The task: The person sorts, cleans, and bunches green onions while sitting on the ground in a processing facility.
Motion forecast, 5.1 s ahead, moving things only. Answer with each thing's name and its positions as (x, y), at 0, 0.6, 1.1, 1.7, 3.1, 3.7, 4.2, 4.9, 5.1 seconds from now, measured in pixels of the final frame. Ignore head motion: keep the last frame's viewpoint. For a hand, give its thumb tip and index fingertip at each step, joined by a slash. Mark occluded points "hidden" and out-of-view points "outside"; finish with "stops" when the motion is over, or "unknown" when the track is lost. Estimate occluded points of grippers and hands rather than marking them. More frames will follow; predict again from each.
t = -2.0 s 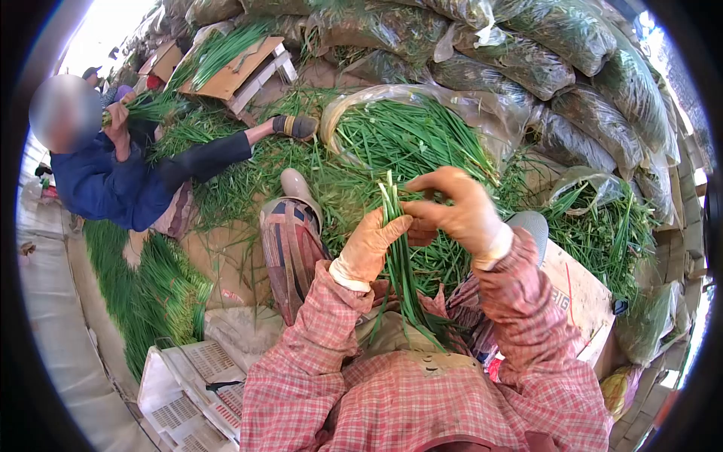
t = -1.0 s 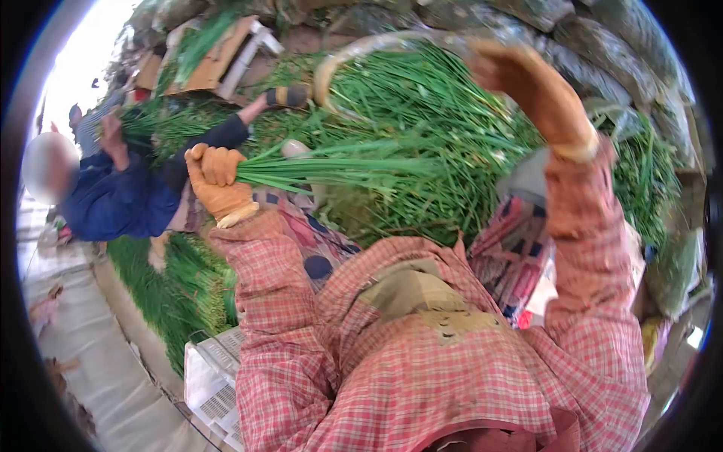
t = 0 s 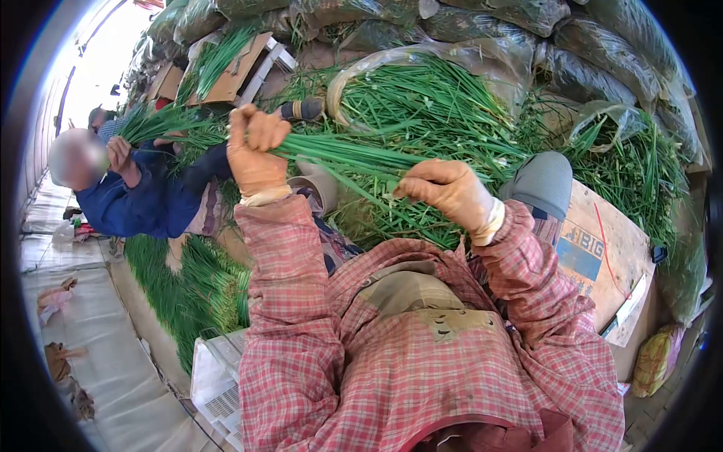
small bunch of green onions: (337, 153) (329, 126) (428, 118) (638, 272) hidden hidden hidden hidden hidden
large bunch of green onions: hidden hidden hidden hidden (460, 112) (443, 103) (439, 86) (436, 100) (439, 107)
left hand: (233, 110)/(252, 110) (222, 116)/(239, 101) (346, 55)/(358, 32) (556, 124)/(553, 107) (479, 119)/(478, 122) (470, 111)/(475, 114) (466, 96)/(470, 100) (466, 107)/(472, 112) (466, 116)/(477, 124)
right hand: (406, 187)/(403, 187) (487, 189)/(478, 178) (526, 183)/(581, 105) (628, 290)/(633, 288) (497, 110)/(501, 108) (482, 108)/(485, 107) (494, 113)/(496, 105) (491, 99)/(491, 91) (480, 131)/(480, 128)

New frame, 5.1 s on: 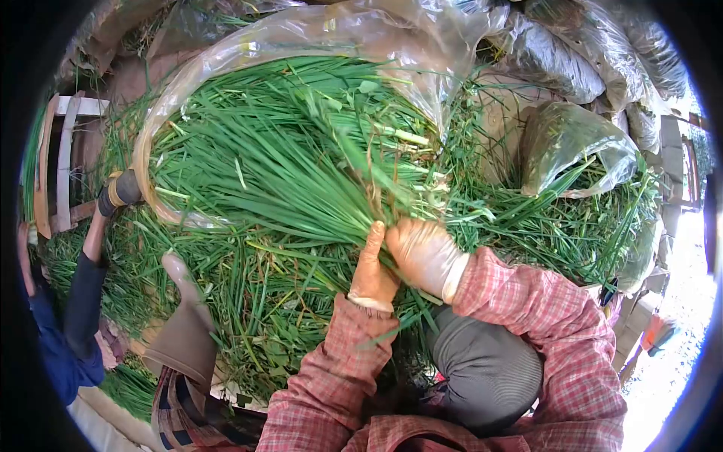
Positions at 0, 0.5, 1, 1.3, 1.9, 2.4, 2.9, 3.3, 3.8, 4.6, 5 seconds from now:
large bunch of green onions: (314, 194) (316, 206) (316, 226) (293, 241) (279, 376) outside outside outside outside hidden hidden
left hand: (375, 225)/(394, 215) (366, 241)/(385, 229) (362, 272)/(377, 262) (340, 296)/(356, 278) (323, 411)/(335, 403) outside/(270, 448) outside unknown
right hand: (404, 244)/(402, 235) (386, 216)/(401, 209) (386, 269)/(392, 256) (348, 249)/(348, 263) (350, 379)/(353, 364) outside outside outside outside outside/(457, 442) unknown

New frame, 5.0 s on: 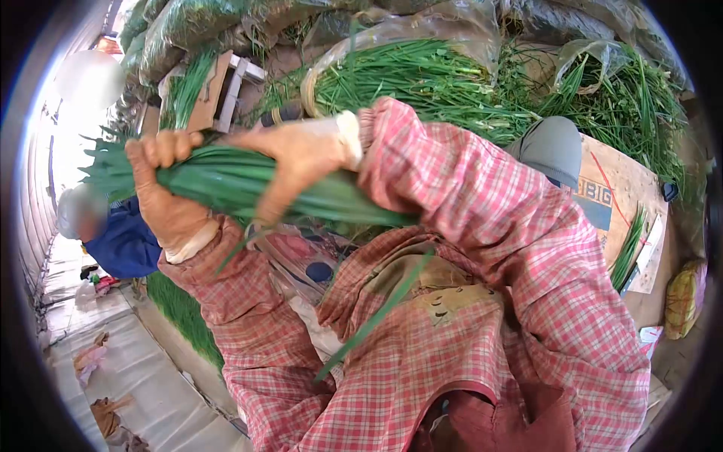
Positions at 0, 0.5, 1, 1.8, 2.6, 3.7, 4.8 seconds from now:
large bunch of green onions: (243, 184) (304, 258) (287, 244) (273, 240) (309, 235) (299, 246) (289, 246)
left hand: (130, 146)/(155, 169) (201, 280)/(208, 272) (229, 302)/(231, 298) (222, 304)/(227, 290) (238, 292)/(239, 283) (224, 306)/(227, 289) (235, 306)/(234, 302)
right hand: (270, 228)/(235, 161) (399, 217)/(389, 215) (429, 145)/(414, 107) (281, 189)/(287, 168) (464, 87)/(461, 95) (470, 126)/(474, 126) (310, 173)/(316, 168)

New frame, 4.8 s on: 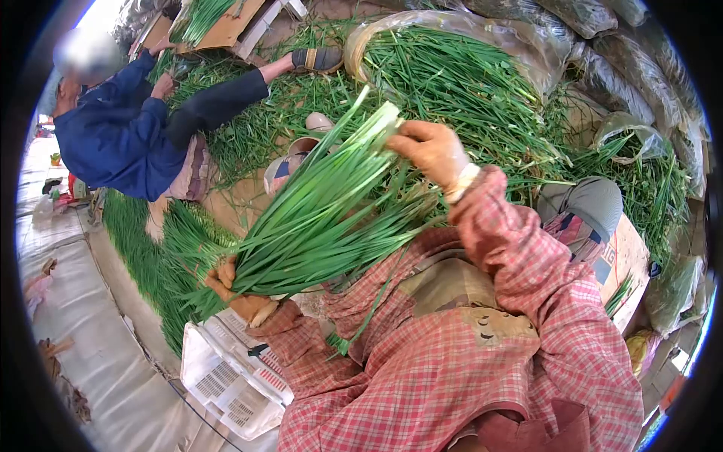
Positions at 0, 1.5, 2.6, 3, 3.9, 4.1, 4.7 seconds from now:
large bunch of green onions: (322, 220) (284, 243) (325, 213) (321, 210) (323, 220) stops
left hand: (217, 276)/(217, 271) (198, 278)/(198, 261) (242, 267)/(246, 254) (231, 275)/(240, 258) (239, 268)/(248, 252) (237, 270)/(249, 256) (252, 265)/(253, 261)
right hand: (395, 141)/(395, 137) (361, 156)/(363, 165) (391, 132)/(395, 123) (410, 106)/(409, 96) (407, 194)/(398, 206) (410, 203)/(394, 208) (417, 225)/(419, 216)

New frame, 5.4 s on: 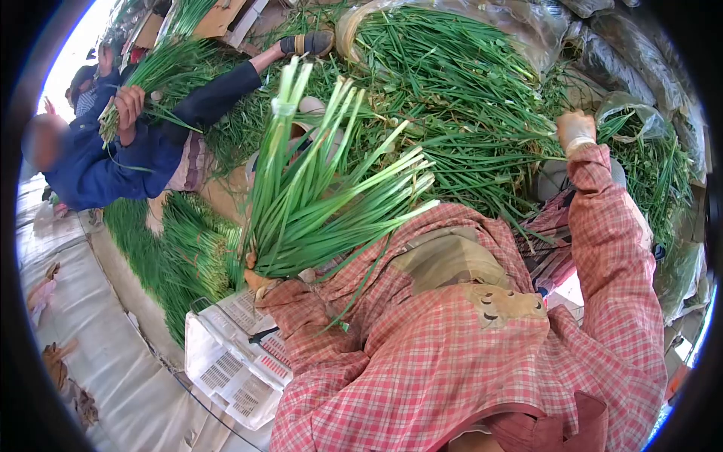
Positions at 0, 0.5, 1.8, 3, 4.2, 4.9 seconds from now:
large bunch of green onions: (316, 198) (317, 202) (302, 199) (304, 200) stops
right hand: (543, 124)/(546, 116) (434, 129)/(430, 125) (389, 198)/(385, 166) (550, 129)/(549, 110) (435, 210)/(409, 186) (506, 128)/(504, 113)

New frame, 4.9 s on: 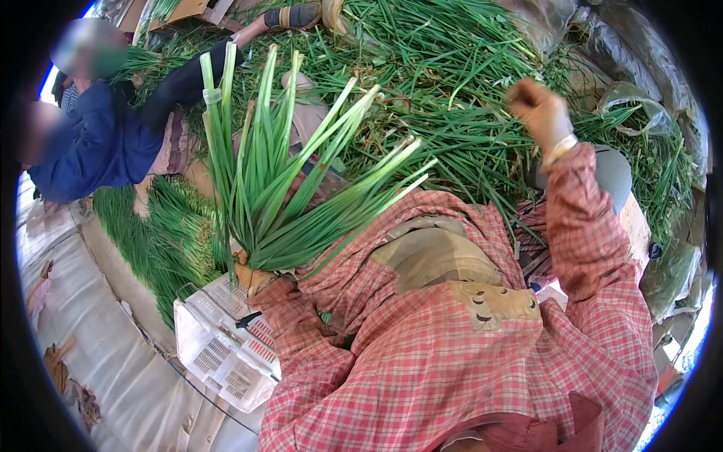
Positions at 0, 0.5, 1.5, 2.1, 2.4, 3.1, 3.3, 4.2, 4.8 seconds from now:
large bunch of green onions: (288, 186) (297, 183) (289, 180) (314, 171) (313, 168) (301, 178) (317, 172) (313, 178) (299, 189)
left hand: (246, 247)/(247, 244) (230, 251)/(237, 258) (196, 260)/(214, 269) (222, 246)/(234, 257) (233, 241)/(240, 247) (221, 243)/(235, 255) (225, 243)/(237, 255) (229, 242)/(234, 238) (246, 248)/(248, 239)
right hand: (507, 109)/(505, 93) (411, 91)/(405, 90) (377, 113)/(361, 101) (432, 3)/(437, 3) (370, 59)/(371, 48) (354, 94)/(359, 90) (484, 42)/(484, 37) (511, 87)/(509, 71) (412, 156)/(410, 149)

